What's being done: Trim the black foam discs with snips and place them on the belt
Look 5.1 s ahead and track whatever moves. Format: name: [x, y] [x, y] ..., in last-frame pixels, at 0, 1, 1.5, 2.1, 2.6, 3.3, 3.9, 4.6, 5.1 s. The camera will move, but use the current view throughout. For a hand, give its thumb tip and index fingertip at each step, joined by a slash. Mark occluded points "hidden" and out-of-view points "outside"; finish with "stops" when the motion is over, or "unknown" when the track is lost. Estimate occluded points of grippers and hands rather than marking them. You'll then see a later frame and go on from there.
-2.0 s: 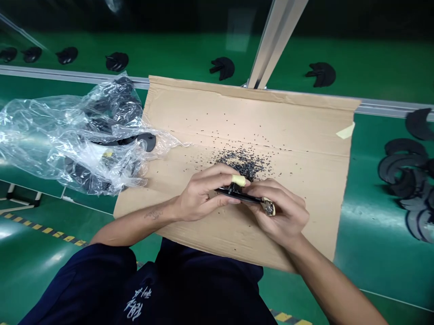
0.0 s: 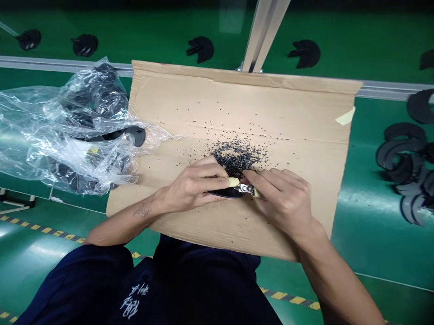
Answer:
snips with yellow taped handles: [248, 190] [262, 183] [284, 192] [254, 187] [253, 187] [263, 179] [267, 171] [284, 180] [275, 194]
black foam disc assembly: [227, 192] [229, 178] [234, 178] [238, 194] [240, 195] [232, 186] [138, 39] [103, 35] [103, 35]
notched black foam piece: [201, 49] [201, 49] [201, 49] [201, 49] [201, 49] [201, 49] [201, 49] [206, 55] [241, 191]
left hand: [234, 195]/[235, 187] [228, 181]/[229, 168] [220, 176]/[235, 169] [222, 183]/[240, 180] [221, 181]/[239, 181] [218, 182]/[231, 173] [130, 42]/[143, 45] [191, 75]/[196, 78] [130, 128]/[131, 137]
right hand: [253, 177]/[243, 175] [242, 180]/[242, 169] [254, 186]/[250, 180] [250, 178]/[245, 172] [250, 177]/[248, 172] [260, 172]/[255, 170] [270, 166]/[266, 151] [279, 169]/[281, 142] [251, 183]/[252, 182]

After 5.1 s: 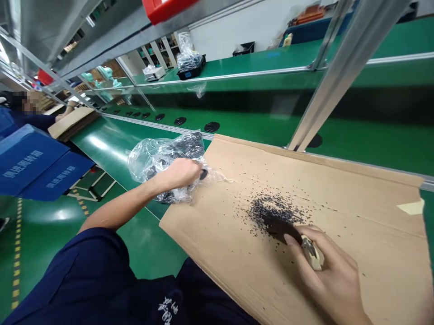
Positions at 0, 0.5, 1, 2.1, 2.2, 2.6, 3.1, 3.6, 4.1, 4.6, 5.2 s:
snips with yellow taped handles: [311, 252] [305, 248] [319, 238] [313, 248] [313, 249] [302, 251] [301, 257] [284, 243] [292, 249] [288, 260] [298, 260]
notched black foam piece: [281, 228] [281, 227] [295, 235] [294, 228] [294, 229] [286, 230] [271, 229] [268, 229] [268, 229] [268, 232] [270, 234]
round black foam disc: [201, 173] [203, 171] [269, 226] [270, 218] [270, 220] [272, 229] [261, 229] [262, 232] [260, 229] [260, 232] [262, 236]
left hand: [200, 169]/[197, 174] [202, 168]/[204, 171] [247, 216]/[263, 222] [273, 221]/[272, 205] [273, 220]/[271, 210] [271, 236]/[281, 223] [269, 237]/[282, 226] [263, 236]/[275, 234] [270, 240]/[275, 231] [269, 242]/[279, 235] [265, 231]/[272, 238]
right hand: [288, 236]/[289, 233] [284, 233]/[285, 231] [291, 229]/[304, 241] [280, 233]/[290, 236] [280, 234]/[290, 238] [284, 238]/[283, 233] [282, 243]/[277, 235] [288, 235]/[278, 226] [273, 240]/[272, 237] [275, 245]/[270, 240] [273, 246]/[272, 242]

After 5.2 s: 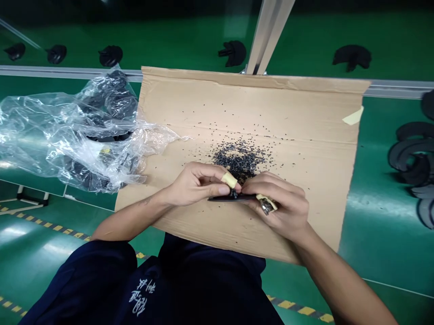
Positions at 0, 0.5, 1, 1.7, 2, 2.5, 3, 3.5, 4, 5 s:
snips with yellow taped handles: [267, 204] [257, 208] [258, 187] [250, 189] [254, 180] [259, 193] [256, 184] [253, 188] [251, 190] [260, 180]
notched black foam piece: [233, 197] [228, 197] [221, 185] [225, 190] [226, 189] [231, 181] [236, 187] [238, 194] [239, 195] [189, 110]
round black foam disc: [226, 197] [223, 197] [217, 185] [219, 190] [221, 188] [227, 180] [231, 188] [233, 194] [234, 194] [190, 124]
left hand: [229, 189]/[239, 191] [226, 192]/[235, 193] [232, 192]/[237, 178] [236, 199]/[241, 186] [237, 195]/[242, 182] [226, 182]/[232, 171] [226, 185]/[238, 176] [229, 191]/[243, 182] [229, 193]/[243, 184] [178, 111]/[194, 118]
right hand: [241, 196]/[240, 195] [238, 197]/[239, 201] [251, 181]/[247, 178] [250, 179]/[250, 185] [258, 176]/[251, 175] [248, 185]/[245, 184] [264, 176]/[250, 170] [256, 176]/[248, 170] [255, 176]/[253, 176] [263, 172]/[257, 165]

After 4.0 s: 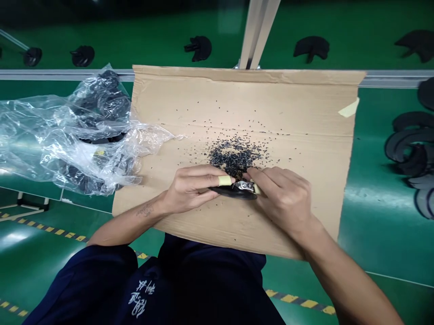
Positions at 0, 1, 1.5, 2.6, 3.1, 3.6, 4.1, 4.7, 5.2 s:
snips with yellow taped handles: [247, 187] [256, 177] [263, 171] [255, 193] [269, 185] [290, 175] [284, 176] [278, 177] [274, 178]
notched black foam piece: [234, 191] [185, 118] [163, 43] [116, 38] stops
round black foam disc: [230, 191] [172, 106] hidden [116, 38] stops
notched black foam piece: [199, 48] [199, 48] [199, 48] [240, 170] [245, 170] [248, 170] [245, 176] stops
round black foam disc: hidden hidden hidden [118, 126] [108, 127] [229, 168] [239, 169] [229, 172] [231, 171]
left hand: [225, 190]/[238, 180] [168, 108]/[186, 115] [177, 50]/[176, 41] [108, 128]/[118, 132] [102, 124]/[108, 126] [224, 168]/[225, 165] [221, 168]/[238, 153] [231, 173]/[231, 159] [232, 173]/[234, 150]
right hand: [251, 172]/[248, 173] [259, 168]/[253, 161] [278, 167]/[263, 161] [246, 184]/[238, 186] [245, 177]/[249, 179] [262, 166]/[262, 170] [258, 168]/[253, 165] [250, 172]/[254, 180] [247, 173]/[252, 179]

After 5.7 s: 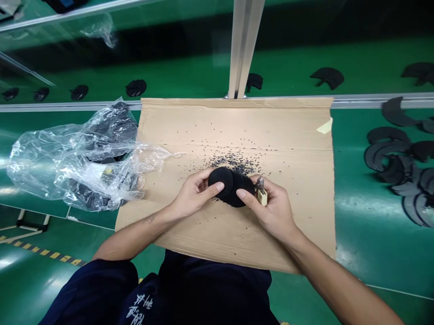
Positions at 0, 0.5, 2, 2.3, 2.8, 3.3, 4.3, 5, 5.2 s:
snips with yellow taped handles: [261, 191] [259, 195] [250, 207] [250, 207] [256, 206] [247, 196] [240, 199] [256, 183] [243, 184]
notched black foam piece: [241, 190] [239, 190] [224, 202] [223, 201] [220, 199] [217, 197] [218, 201] [208, 175] [212, 175]
round black foam disc: [221, 182] [223, 185] [215, 202] [215, 201] [213, 199] [212, 197] [213, 200] [201, 176] [203, 175]
left hand: [225, 183]/[227, 178] [227, 184]/[227, 181] [224, 202]/[233, 191] [226, 202]/[232, 192] [229, 206]/[231, 188] [226, 203]/[229, 188] [228, 207]/[231, 196] [214, 176]/[212, 164] [209, 176]/[206, 170]
right hand: [236, 187]/[243, 192] [236, 187]/[243, 193] [234, 200]/[228, 198] [233, 200]/[228, 199] [231, 200]/[229, 196] [242, 189]/[233, 186] [241, 187]/[236, 190] [237, 190]/[245, 168] [225, 187]/[232, 170]

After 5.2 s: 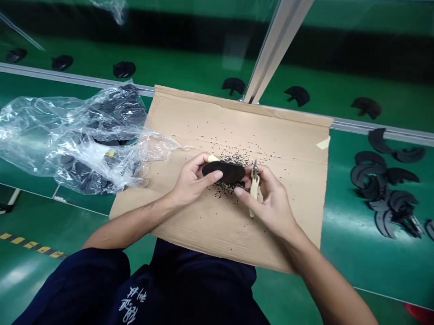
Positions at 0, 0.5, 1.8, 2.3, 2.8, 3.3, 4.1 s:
snips with yellow taped handles: [254, 185] [263, 189] [247, 191] [260, 181] [259, 180] [272, 183] [270, 186]
notched black foam piece: [227, 172] [222, 178] [234, 191] [216, 162] [184, 73] [164, 68] [164, 68]
round black foam disc: [220, 172] [217, 178] [232, 190] [213, 161] [187, 112] [164, 68] [164, 68]
notched black foam piece: [234, 86] [234, 86] [234, 86] [234, 86] [234, 86] [226, 74] [248, 179]
left hand: [224, 173]/[218, 167] [225, 182]/[231, 173] [227, 190]/[236, 184] [206, 151]/[216, 155] [192, 72]/[194, 69] [218, 73]/[222, 77] [110, 131]/[123, 131]
right hand: [237, 186]/[245, 170] [246, 187]/[240, 174] [253, 184]/[247, 182] [261, 176]/[257, 171] [268, 177]/[261, 171] [269, 179]/[265, 166] [253, 180]/[255, 173]

